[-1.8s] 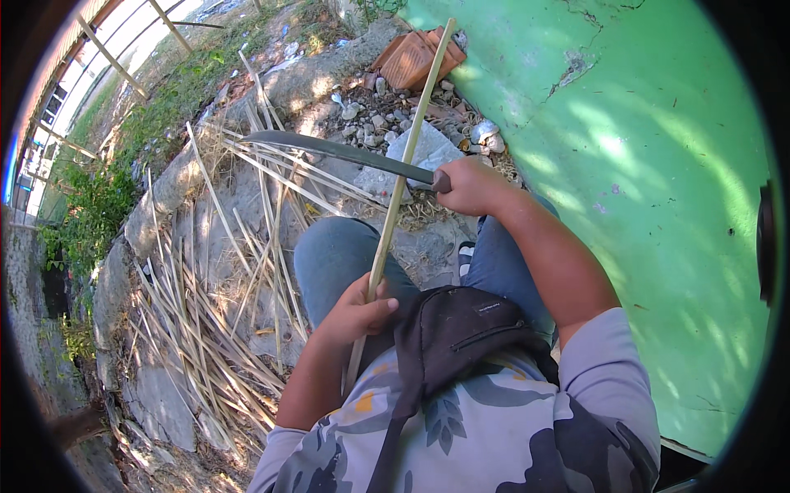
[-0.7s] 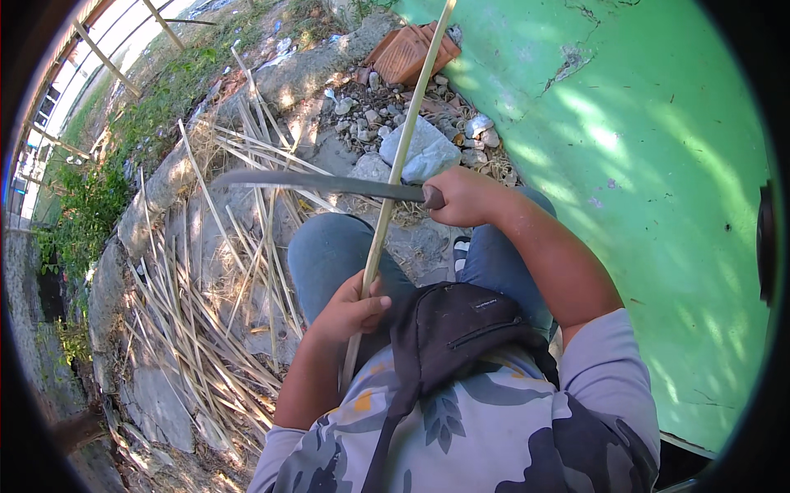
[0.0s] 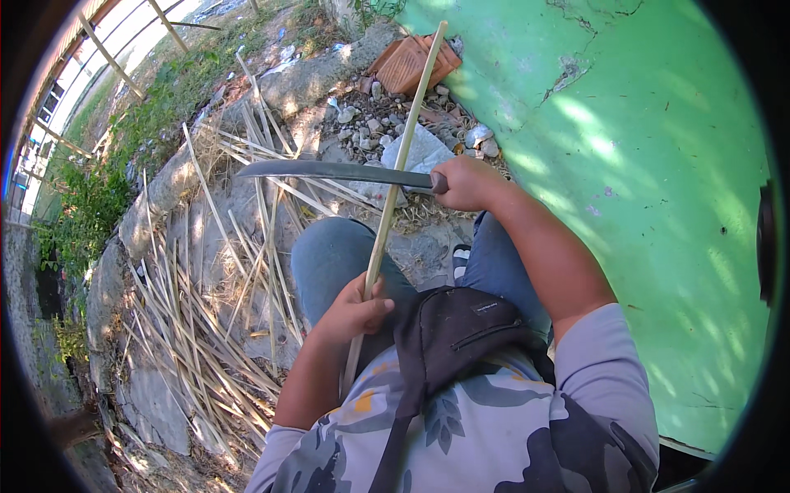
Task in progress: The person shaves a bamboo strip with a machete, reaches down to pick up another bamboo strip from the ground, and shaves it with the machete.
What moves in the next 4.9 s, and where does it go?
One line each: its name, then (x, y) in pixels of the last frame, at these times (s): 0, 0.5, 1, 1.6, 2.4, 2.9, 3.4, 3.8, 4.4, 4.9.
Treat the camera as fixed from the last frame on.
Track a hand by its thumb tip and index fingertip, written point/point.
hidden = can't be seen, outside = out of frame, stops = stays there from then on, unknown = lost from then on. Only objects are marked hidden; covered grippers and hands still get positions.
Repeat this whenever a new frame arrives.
machete: (346, 171) (344, 158) (349, 143) (357, 150) (416, 78) (383, 99) (376, 139) (360, 201) (372, 138) (359, 156)
flat bamboo strip: (391, 197) (391, 193) (392, 192) (399, 189) (413, 188) (391, 183) (384, 209) (420, 191) (415, 195) (413, 201)
left hand: (392, 306)/(375, 292) (392, 308)/(374, 293) (391, 314)/(372, 296) (394, 314)/(377, 297) (377, 276)/(394, 284) (365, 283)/(370, 287) (366, 289)/(368, 282) (404, 248)/(408, 264) (421, 275)/(406, 265) (417, 283)/(404, 271)
right hand: (440, 199)/(442, 191) (441, 195)/(442, 188) (444, 184)/(448, 176) (452, 187)/(453, 179) (461, 162)/(473, 158) (438, 183)/(444, 177) (453, 199)/(458, 185) (455, 213)/(458, 199) (453, 202)/(456, 191) (455, 196)/(456, 184)

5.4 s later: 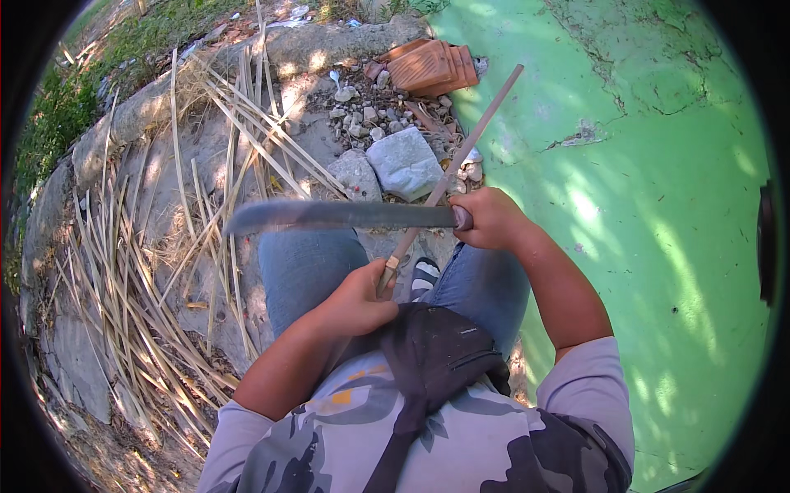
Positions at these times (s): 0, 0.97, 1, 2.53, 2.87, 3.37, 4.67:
machete: (352, 214) (387, 176) (399, 136) (557, 146) (558, 205) (567, 214) (479, 147)
flat bamboo strip: (428, 207) (434, 198) (435, 198) (436, 199) (249, 160) (108, 270) hidden
left hand: (395, 305)/(392, 287) (390, 317)/(386, 294) (390, 315)/(386, 295) (385, 274)/(388, 283) (229, 229)/(241, 234) (126, 313)/(123, 315) (238, 316)/(227, 313)
right hand: (462, 219)/(462, 207) (487, 192)/(489, 184) (496, 180)/(499, 173) (531, 219)/(542, 228) (538, 276)/(543, 279) (541, 275)/(547, 283) (515, 215)/(524, 215)

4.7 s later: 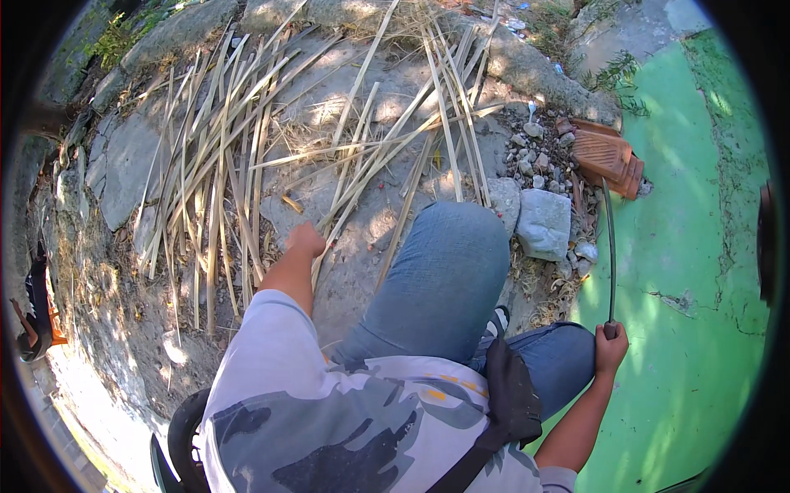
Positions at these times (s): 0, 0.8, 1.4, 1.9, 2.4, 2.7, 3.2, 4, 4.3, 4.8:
machete: (612, 256) (620, 257) (622, 263) (616, 255) (617, 254) (617, 256) (623, 266) (622, 274) (622, 273) (616, 265)
thin bamboo strip: (364, 166) (364, 166) (364, 166) (381, 162) (335, 194) (267, 184) (315, 154) (315, 154) (315, 154) hidden
long pale bamboo strip: (444, 117) (444, 117) (444, 117) (444, 117) (444, 117) (444, 117) (444, 117) (444, 117) (446, 111) (370, 100)
left hand: (320, 239)/(310, 229) (392, 256)/(393, 250) (405, 234)/(400, 227) (365, 215)/(363, 200) (310, 222)/(308, 227) (266, 239)/(270, 246) (398, 239)/(398, 220) (457, 200)/(449, 201) (446, 190)/(440, 195) (315, 176)/(301, 187)
right hand: (600, 327)/(606, 331) (603, 328)/(607, 335) (603, 332)/(609, 339) (601, 325)/(607, 330) (601, 325)/(606, 333) (600, 325)/(606, 328) (602, 331)/(607, 334) (599, 344)/(603, 348) (599, 341)/(604, 345) (597, 333)/(603, 335)

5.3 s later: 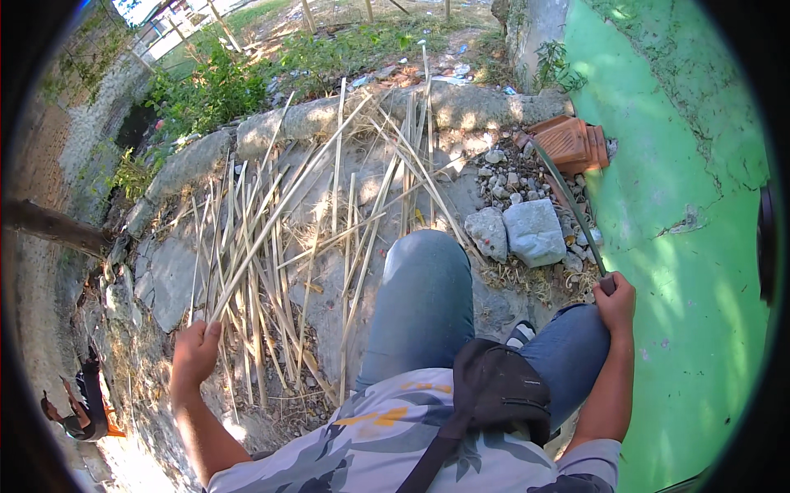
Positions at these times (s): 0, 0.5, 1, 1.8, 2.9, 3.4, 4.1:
machete: (571, 207) (431, 232) (438, 246) (434, 235) (453, 222) (437, 244) (483, 201)
long pale bamboo strip: (284, 203) (522, 225) (515, 232) stops
left hand: (220, 324)/(213, 340) (379, 339)/(365, 349) (377, 348)/(362, 351) (377, 346)/(362, 348) (376, 344)/(362, 346) stops
right hand: (596, 284)/(605, 284) (506, 278)/(516, 268) (513, 277)/(518, 270) (510, 277)/(512, 272) (521, 273)/(524, 268) (518, 274)/(518, 268) (535, 264)/(534, 258)

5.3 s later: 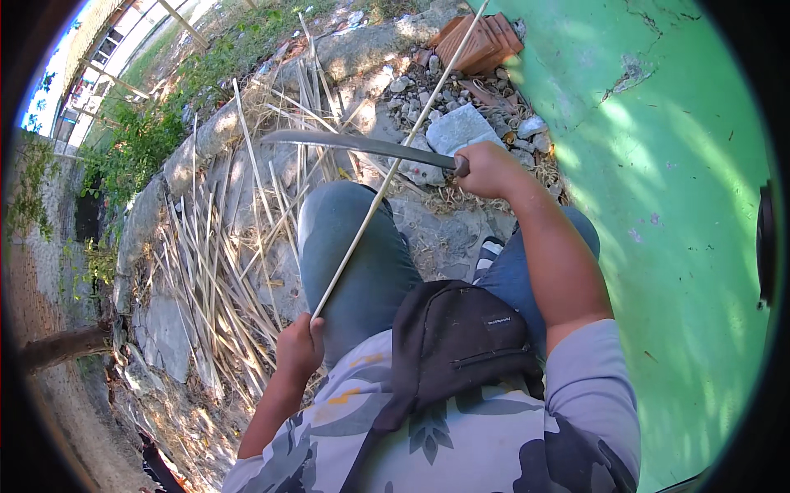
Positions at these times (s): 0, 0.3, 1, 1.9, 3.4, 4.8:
machete: (368, 145) (353, 192) (371, 128) (384, 143) (374, 143) (356, 168)
long pale bamboo strip: (399, 159) (405, 164) (409, 157) (415, 153) (412, 162) (418, 169)
right hand: (458, 183)/(461, 176) (454, 191)/(454, 182) (463, 174)/(464, 168) (469, 157)/(481, 147) (465, 175)/(463, 167) (464, 182)/(463, 174)

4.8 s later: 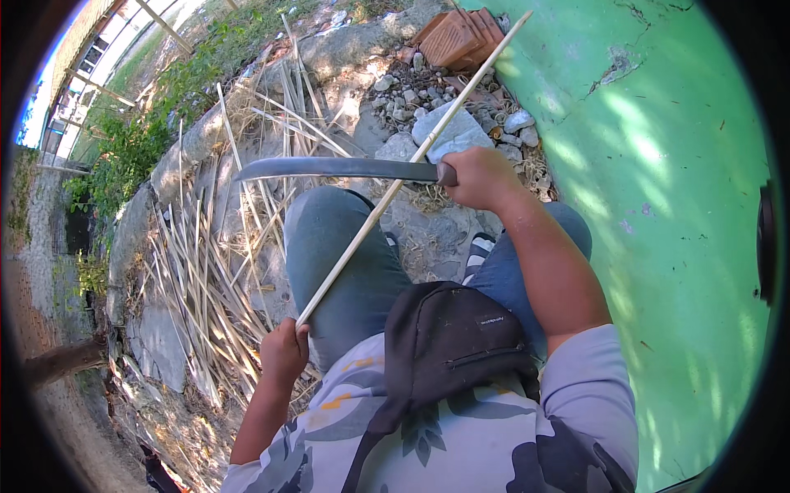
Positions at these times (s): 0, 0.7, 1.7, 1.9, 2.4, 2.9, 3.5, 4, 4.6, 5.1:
machete: (348, 168) (386, 101) (362, 138) (398, 114) (400, 107) (400, 96) (359, 135) (367, 122) (364, 142) (497, 43)
long pale bamboo strip: (410, 168) (410, 161) (411, 166) (418, 171) (418, 167) (418, 163) (417, 154) (419, 149) (419, 145) (427, 147)
right hand: (457, 180)/(455, 172) (466, 165)/(469, 158) (461, 174)/(462, 168) (473, 165)/(476, 160) (475, 161)/(474, 154) (472, 161)/(472, 154) (458, 171)/(460, 164) (464, 170)/(467, 161) (472, 166)/(471, 156) (498, 127)/(502, 126)

